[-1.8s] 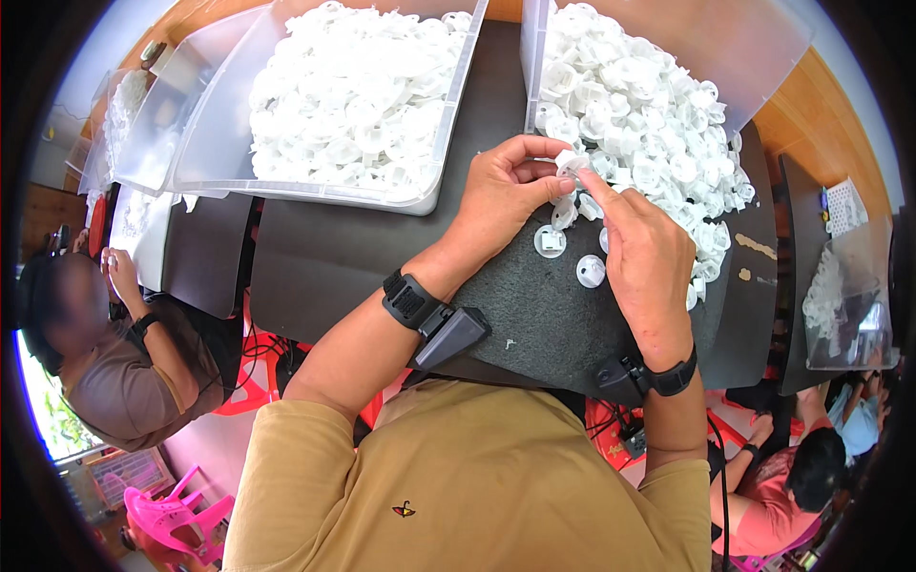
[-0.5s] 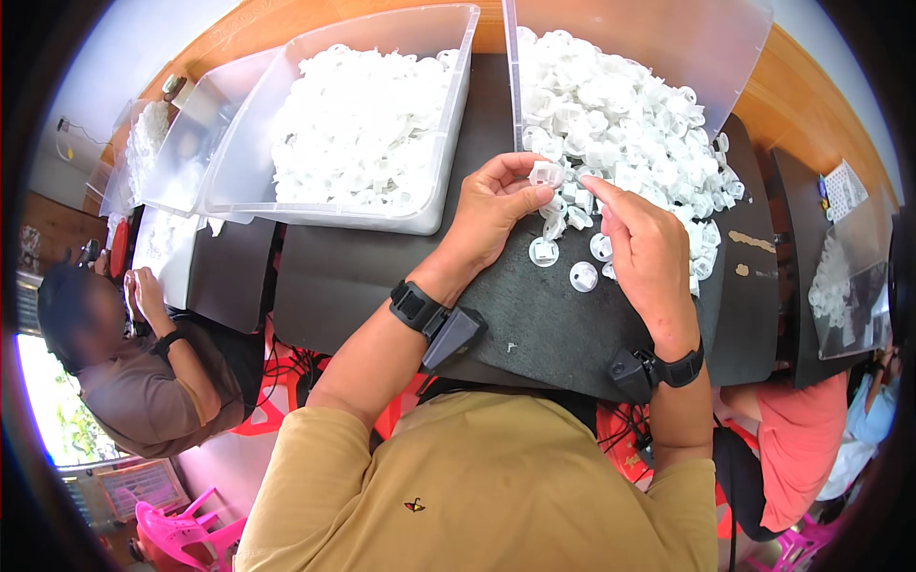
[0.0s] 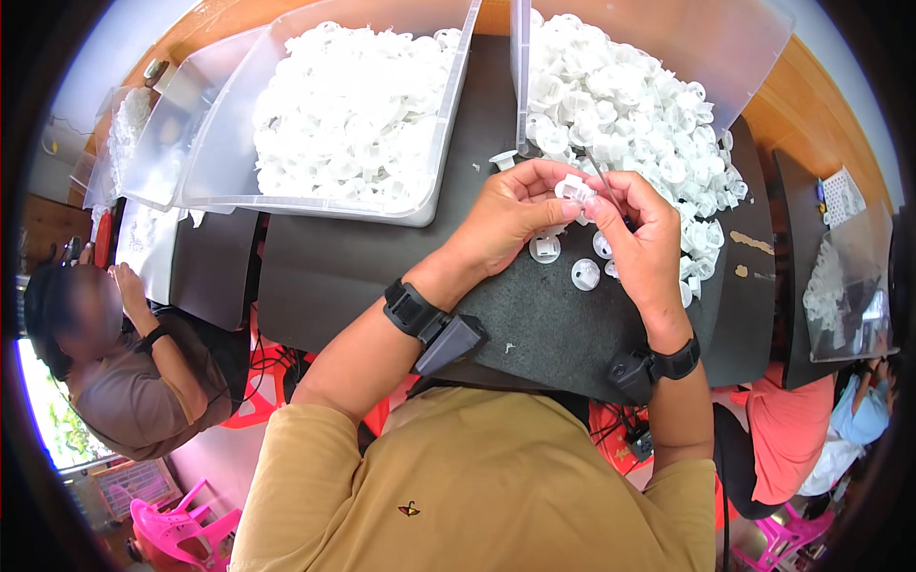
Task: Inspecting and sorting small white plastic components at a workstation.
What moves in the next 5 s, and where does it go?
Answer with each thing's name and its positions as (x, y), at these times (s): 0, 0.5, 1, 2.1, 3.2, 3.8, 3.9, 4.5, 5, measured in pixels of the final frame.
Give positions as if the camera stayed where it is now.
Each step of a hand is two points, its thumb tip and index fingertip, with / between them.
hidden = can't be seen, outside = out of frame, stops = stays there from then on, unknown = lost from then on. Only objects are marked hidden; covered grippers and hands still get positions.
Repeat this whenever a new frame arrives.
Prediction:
small white plastic component: (574, 193) (557, 171) (552, 161) (558, 168) (562, 168) (563, 168) (563, 168) (562, 169) (565, 175)
thin metal trimming tool: (595, 169) (604, 181) (578, 189) (576, 176) (575, 175) (577, 175) (576, 175) (577, 176) (580, 182)
left hand: (571, 203)/(575, 174) (550, 175)/(554, 156) (546, 170)/(544, 149) (559, 179)/(557, 148) (564, 185)/(564, 157) (562, 184)/(561, 158) (560, 182)/(560, 155) (560, 183)/(560, 156) (563, 188)/(564, 163)
right hand: (591, 202)/(592, 180) (617, 197)/(606, 193) (600, 215)/(580, 176) (603, 212)/(585, 175) (603, 211)/(587, 177) (606, 212)/(588, 177) (606, 213)/(588, 177) (606, 211)/(587, 178) (613, 223)/(592, 184)

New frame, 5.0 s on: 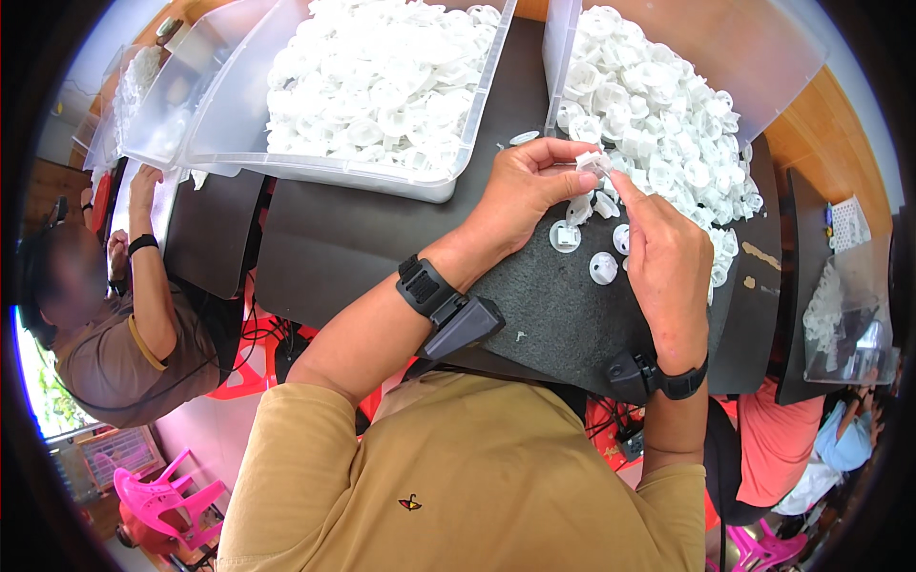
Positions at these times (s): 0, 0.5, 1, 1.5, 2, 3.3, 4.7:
small white plastic component: (593, 164) (595, 173) (593, 164) (596, 166) (501, 68) hidden hidden
small white plastic component: (603, 267) (603, 267) (603, 267) (603, 267) (603, 267) (627, 215) (617, 197)
thin metal trimming tool: (608, 173) (610, 181) (609, 175) (613, 175) (616, 226) (671, 175) (660, 171)
left hand: (590, 178)/(592, 152) (593, 189)/(596, 162) (591, 175)/(592, 150) (595, 180)/(596, 153) (486, 113)/(463, 5) (622, 221)/(625, 201) (613, 207)/(620, 176)
right hand: (637, 219)/(621, 177) (639, 225)/(622, 184) (638, 217)/(626, 179) (635, 211)/(627, 180) (623, 263)/(630, 245) (648, 205)/(642, 186) (632, 198)/(638, 202)

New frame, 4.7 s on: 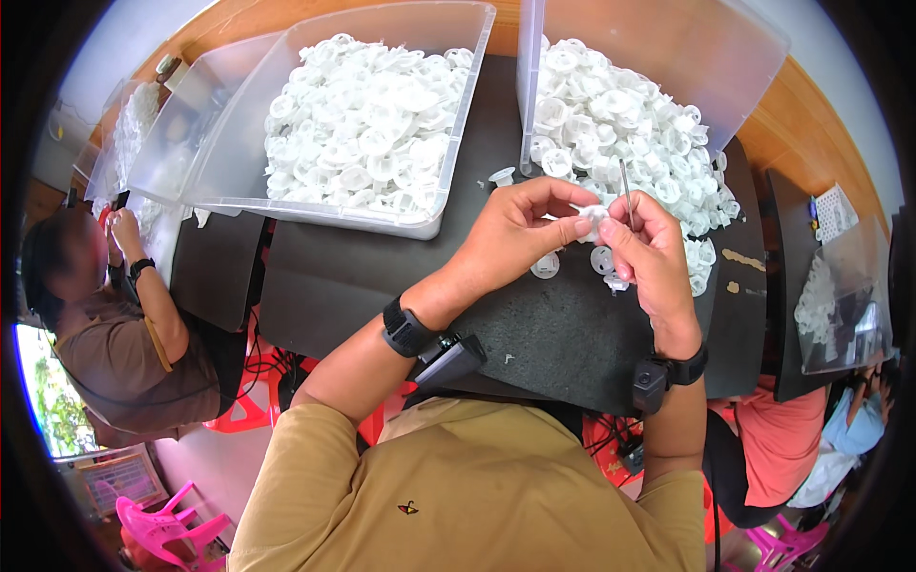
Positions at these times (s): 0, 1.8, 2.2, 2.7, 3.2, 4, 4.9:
small white plastic component: (593, 222) (570, 190) (573, 192) (577, 192) (577, 197) (580, 204) (577, 190)
thin metal trimming tool: (627, 193) (590, 199) (590, 198) (591, 197) (590, 201) (600, 218) (601, 199)
left hand: (586, 232)/(591, 203) (562, 202)/(562, 183) (567, 204)/(565, 182) (569, 205)/(567, 185) (571, 212)/(571, 189) (572, 220)/(572, 199) (568, 203)/(567, 182)
right hand: (603, 222)/(610, 225) (617, 226)/(597, 199) (616, 225)/(597, 198) (616, 222)/(599, 196) (615, 224)/(596, 201) (620, 232)/(607, 222) (621, 221)/(608, 203)

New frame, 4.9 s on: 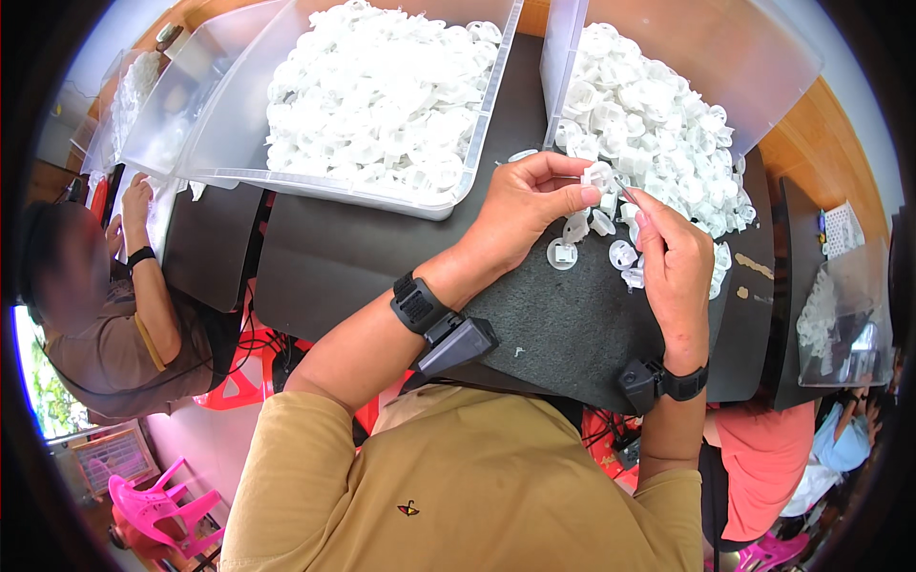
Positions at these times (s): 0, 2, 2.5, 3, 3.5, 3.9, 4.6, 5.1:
small white plastic component: (598, 179) (595, 183) (595, 183) (597, 195) (602, 194) (616, 205) (586, 177) (584, 180)
thin metal trimming tool: (625, 192) (611, 200) (611, 203) (607, 212) (639, 205) (652, 195) (630, 196) (627, 193)
left hand: (592, 193)/(590, 170) (590, 202)/(591, 168) (590, 200)/(593, 168) (590, 213)/(599, 182) (593, 212)/(598, 179) (608, 226)/(616, 191) (588, 195)/(586, 160) (585, 190)/(590, 161)
right hand: (645, 216)/(632, 197) (639, 230)/(619, 201) (636, 233)/(618, 204) (631, 239)/(618, 211) (642, 228)/(632, 204) (630, 213)/(626, 204) (646, 220)/(631, 189) (646, 223)/(628, 186)

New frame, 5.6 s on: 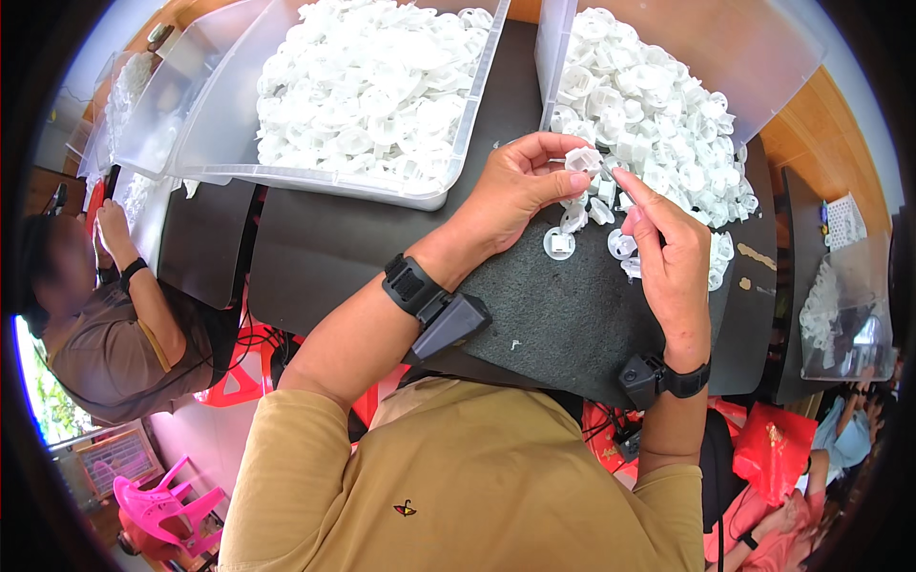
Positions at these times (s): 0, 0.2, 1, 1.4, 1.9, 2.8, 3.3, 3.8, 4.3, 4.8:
small white plastic component: (582, 163) (583, 162) (586, 167) (589, 174) (585, 166) (587, 164) (590, 167) (592, 176) (394, 24) hidden
small white plastic component: hidden hidden hidden hidden hidden hidden hidden hidden (600, 213) (626, 246)
thin metal trimming tool: (613, 174) (612, 179) (605, 179) (604, 187) (613, 191) (635, 179) (605, 187) (599, 194) (591, 199) (619, 196)
left hand: (582, 177)/(584, 147) (584, 178)/(586, 145) (588, 187)/(589, 151) (588, 193)/(591, 160) (588, 185)/(586, 150) (591, 182)/(588, 149) (583, 188)/(584, 153) (583, 191)/(592, 164) (424, 79)/outside (613, 261)/(657, 203)
right hand: (640, 214)/(622, 170) (636, 217)/(617, 178) (624, 216)/(610, 182) (624, 219)/(608, 188) (632, 218)/(615, 191) (645, 208)/(629, 182) (626, 215)/(613, 189) (622, 220)/(615, 199) (595, 222)/(601, 203) (636, 203)/(632, 208)

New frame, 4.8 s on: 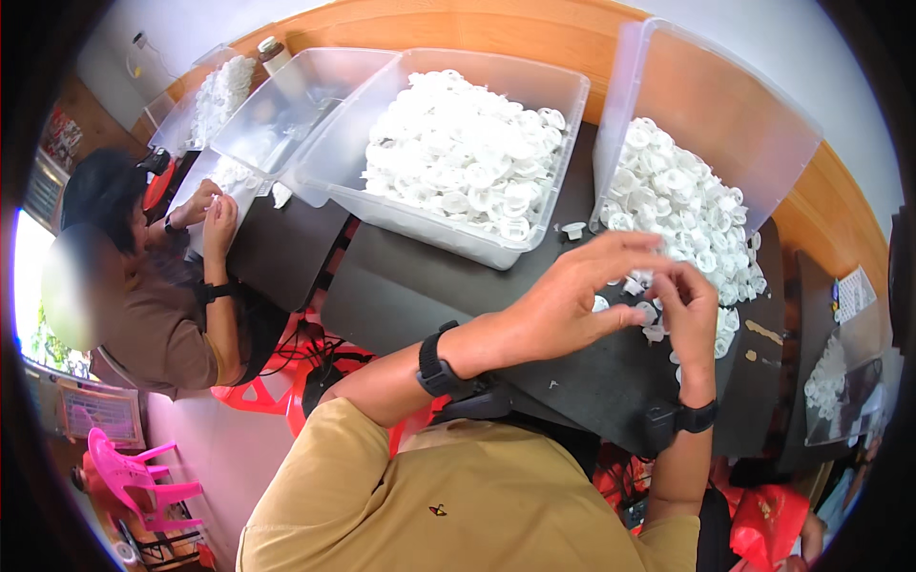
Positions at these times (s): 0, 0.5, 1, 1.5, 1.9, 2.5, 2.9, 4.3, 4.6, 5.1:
small white plastic component: (647, 312) (650, 257) (644, 268) (647, 266) (640, 263) (623, 245) (624, 246) (626, 259) (628, 259) (642, 266)
thin metal trimming tool: (644, 271) (667, 269) (672, 252) (675, 251) (663, 252) (639, 257) (640, 260) (638, 268) (638, 275) (671, 251)
left hand: (635, 310)/(667, 267) (642, 271)/(647, 245) (640, 283)/(647, 254) (641, 285)/(647, 260) (635, 276)/(642, 253) (622, 257)/(622, 239) (624, 259)/(623, 239) (624, 271)/(627, 248) (624, 271)/(626, 250) (637, 282)/(642, 263)
right hand: (657, 277)/(654, 282) (658, 274)/(656, 268) (653, 275)/(655, 283) (658, 270)/(656, 276) (653, 271)/(646, 276) (658, 286)/(646, 258) (656, 284)/(644, 260) (653, 290)/(643, 270) (657, 291)/(651, 271) (652, 273)/(652, 266)

